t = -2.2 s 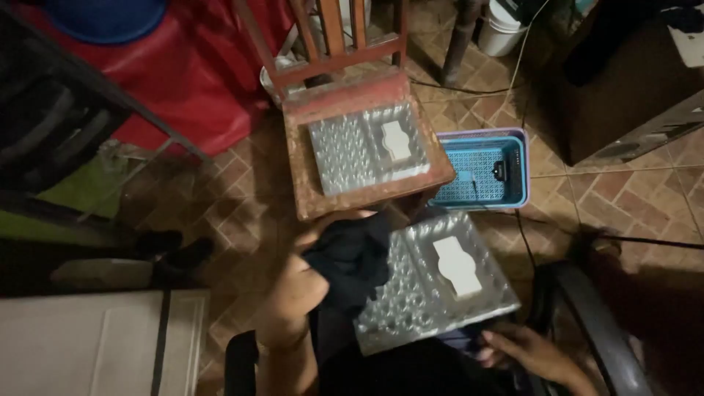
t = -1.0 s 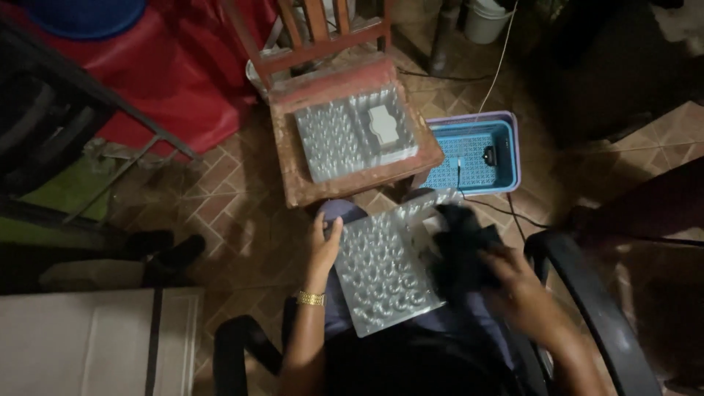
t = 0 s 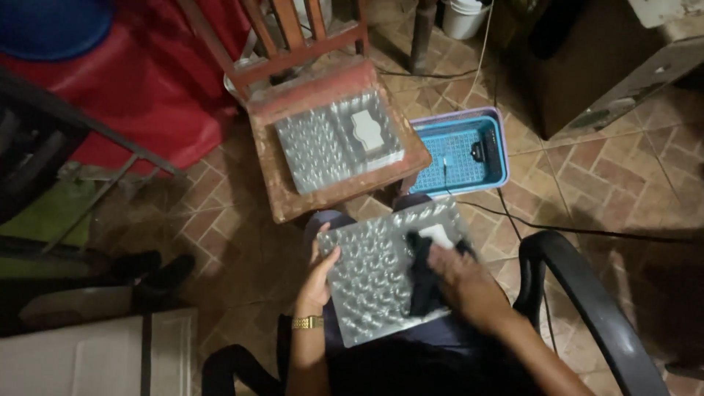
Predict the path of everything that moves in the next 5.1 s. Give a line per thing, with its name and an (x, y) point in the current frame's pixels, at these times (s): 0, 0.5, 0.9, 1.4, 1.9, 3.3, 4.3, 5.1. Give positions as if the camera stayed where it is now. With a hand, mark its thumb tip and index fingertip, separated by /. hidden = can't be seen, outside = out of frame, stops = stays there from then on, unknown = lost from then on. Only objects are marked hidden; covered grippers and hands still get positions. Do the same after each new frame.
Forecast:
black cloth: (429, 273) (426, 278) (405, 263) (410, 233) (432, 236) (423, 269) (366, 285) (330, 301)
stack of clear plastic egg trays: (398, 272) (399, 274) (399, 273) (397, 272) (398, 273) (399, 296) (395, 259) (384, 274)
left hand: (338, 247)/(328, 224) (339, 249)/(324, 228) (334, 251)/(321, 229) (335, 253)/(321, 231) (338, 252)/(325, 230) (339, 268)/(324, 240) (305, 241)/(314, 218) (297, 263)/(320, 233)
right hand: (443, 284)/(428, 256) (439, 297)/(430, 270) (416, 280)/(408, 251) (422, 255)/(418, 224) (442, 260)/(439, 232) (438, 280)/(426, 248) (371, 317)/(358, 302) (334, 342)/(331, 337)

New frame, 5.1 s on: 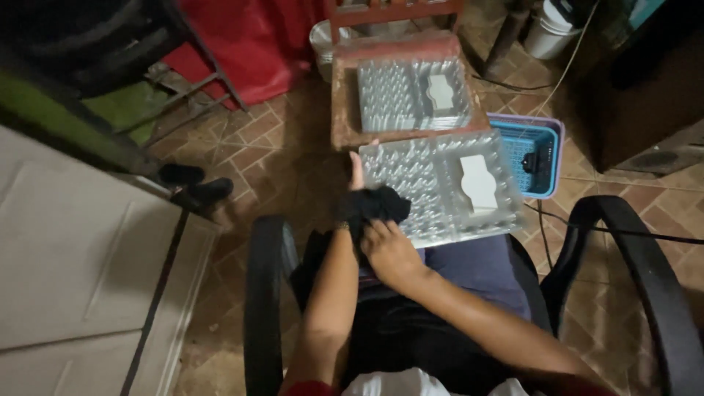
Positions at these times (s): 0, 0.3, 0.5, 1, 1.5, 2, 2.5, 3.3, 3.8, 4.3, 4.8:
black cloth: (374, 209) (388, 234) (455, 162) (434, 132) (455, 132) (478, 138) (463, 149) (508, 169) (503, 184) (510, 182) (513, 207)
stack of clear plastic egg trays: (437, 189) (441, 184) (436, 195) (457, 188) (460, 186) (454, 192) (450, 191) (443, 196) (438, 187) stops
left hand: (362, 154)/(388, 138) (374, 153)/(375, 138) (382, 155)/(380, 145) (393, 160)/(394, 162) (399, 161)/(401, 138) (392, 164)/(395, 142) (387, 151)/(391, 147) (389, 160)/(399, 142) (382, 157)/(392, 137) (375, 154)/(386, 134) (377, 150)/(386, 133)
right hand: (368, 246)/(365, 243) (407, 240)/(400, 230) (487, 136)/(479, 132) (425, 142)/(429, 138) (459, 120)/(459, 116) (487, 141)/(482, 132) (465, 169)/(465, 140) (511, 187)/(510, 179) (522, 209)/(512, 186) (517, 196)/(507, 182) (524, 247)/(521, 215)

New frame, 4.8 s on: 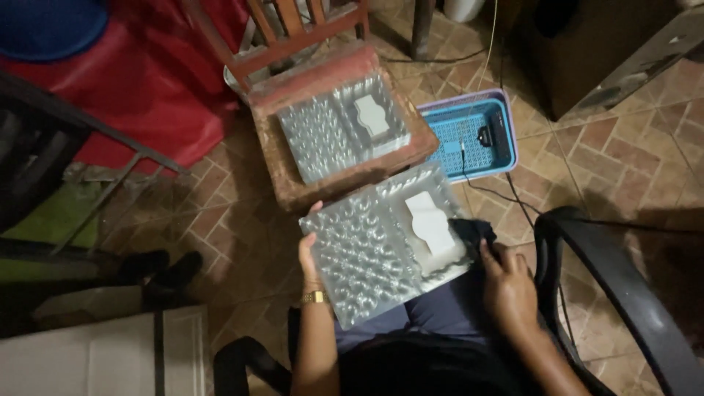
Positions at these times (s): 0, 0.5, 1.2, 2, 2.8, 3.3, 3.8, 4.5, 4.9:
black cloth: (473, 234) (467, 239) (447, 246) (423, 258) (400, 243) (380, 191) (421, 268) (405, 289) (378, 293)
right hand: (495, 274)/(483, 241) (478, 270)/(474, 244) (475, 286)/(462, 252) (449, 287)/(427, 264) (427, 275)/(400, 245) (392, 209)/(372, 188) (446, 299)/(420, 275) (432, 307)/(407, 290) (406, 324)/(376, 299)

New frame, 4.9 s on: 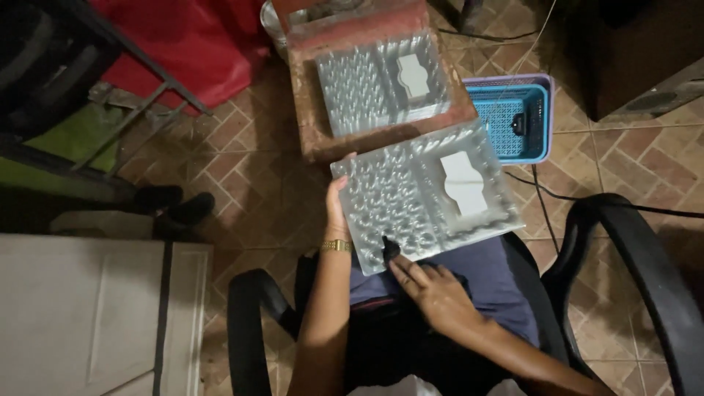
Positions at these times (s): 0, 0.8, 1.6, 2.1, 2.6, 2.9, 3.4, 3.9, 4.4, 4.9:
black cloth: (394, 257) (363, 260) (469, 236) (460, 251) (496, 222) (509, 221) (502, 218) (477, 222) (463, 220) (472, 203)
stack of clear plastic egg trays: (424, 196) (418, 199) (431, 219) (436, 222) (454, 245) stops
single clear plastic egg tray: hidden hidden hidden hidden (427, 224) (432, 221) (418, 176) (406, 160) (396, 125) (376, 110)
left hand: (346, 178)/(354, 155) (347, 179)/(354, 156) (356, 190)/(370, 165) (364, 195)/(353, 168) (371, 186)/(359, 164) (333, 175)/(373, 137) (342, 123)/(385, 90) (276, 150)/(325, 98) (327, 147)/(304, 85) (299, 140)/(305, 69)
right hand: (417, 292)/(391, 263) (398, 292)/(363, 270) (504, 239)/(481, 223) (451, 243)/(449, 227) (491, 215)/(507, 192) (503, 197)/(512, 183) (508, 186)/(511, 182) (492, 191)/(490, 182) (476, 191)/(471, 184) (514, 188)/(502, 180)

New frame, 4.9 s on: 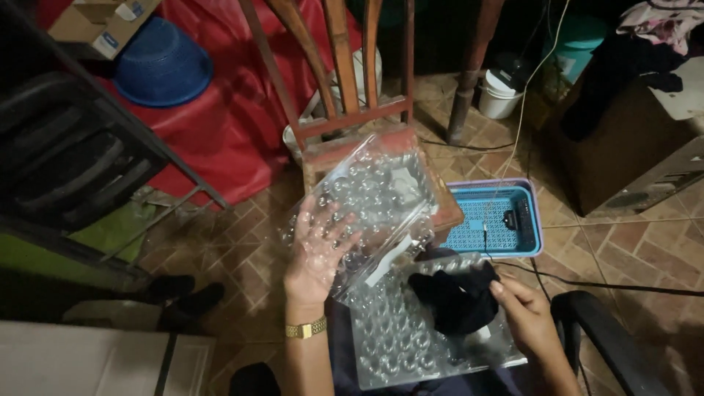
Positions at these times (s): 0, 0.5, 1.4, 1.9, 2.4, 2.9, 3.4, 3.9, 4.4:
black cloth: (459, 299) (450, 296) (453, 287) (460, 291) (454, 304) (466, 307) (451, 300) (458, 316) (457, 308)
single clear plastic egg tray: (365, 225) (367, 223) (391, 210) (382, 217) (401, 253) (397, 241) (421, 259) (428, 283) (425, 284)
left hand: (306, 249)/(314, 195) (309, 248)/(318, 194) (338, 169)/(374, 131) (327, 192)/(365, 157) (354, 202)/(390, 166) (359, 200)/(386, 167) (372, 219)/(422, 182) (423, 248)/(445, 207) (420, 241)/(449, 219)
right hand: (494, 286)/(483, 278) (479, 276)/(474, 269) (472, 261)/(461, 246) (481, 257)/(480, 254) (453, 234)/(439, 230) (473, 272)/(465, 256) (454, 258)/(445, 258) (444, 250)/(421, 244) (440, 252)/(426, 240)

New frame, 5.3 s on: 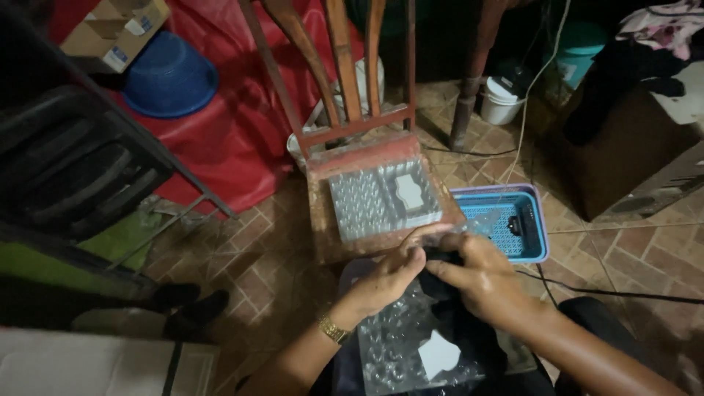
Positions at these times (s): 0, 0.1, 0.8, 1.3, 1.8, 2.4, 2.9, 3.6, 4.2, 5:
black cloth: (466, 317) (464, 308) (457, 301) (461, 306) (461, 304) (458, 303) stops
single clear plastic egg tray: (429, 293) (428, 288) (420, 284) (425, 283) (425, 285) (425, 288) (423, 288) (421, 286) (417, 286) (412, 289)
left hand: (426, 249)/(451, 226) (423, 244)/(442, 220) (395, 229)/(429, 208) (420, 247)/(442, 213) (425, 254)/(441, 219) (428, 261)/(437, 212) (433, 268)/(442, 214) (425, 272)/(435, 212) (427, 275)/(434, 215) (421, 277)/(438, 220)
right hand: (427, 265)/(411, 258) (455, 251)/(433, 255) (463, 261)/(446, 263) (450, 250)/(448, 239) (459, 250)/(440, 259) (463, 248)/(442, 252) (453, 254)/(431, 249) (465, 252)/(440, 246) (463, 244)/(442, 247) (464, 247)/(444, 253)

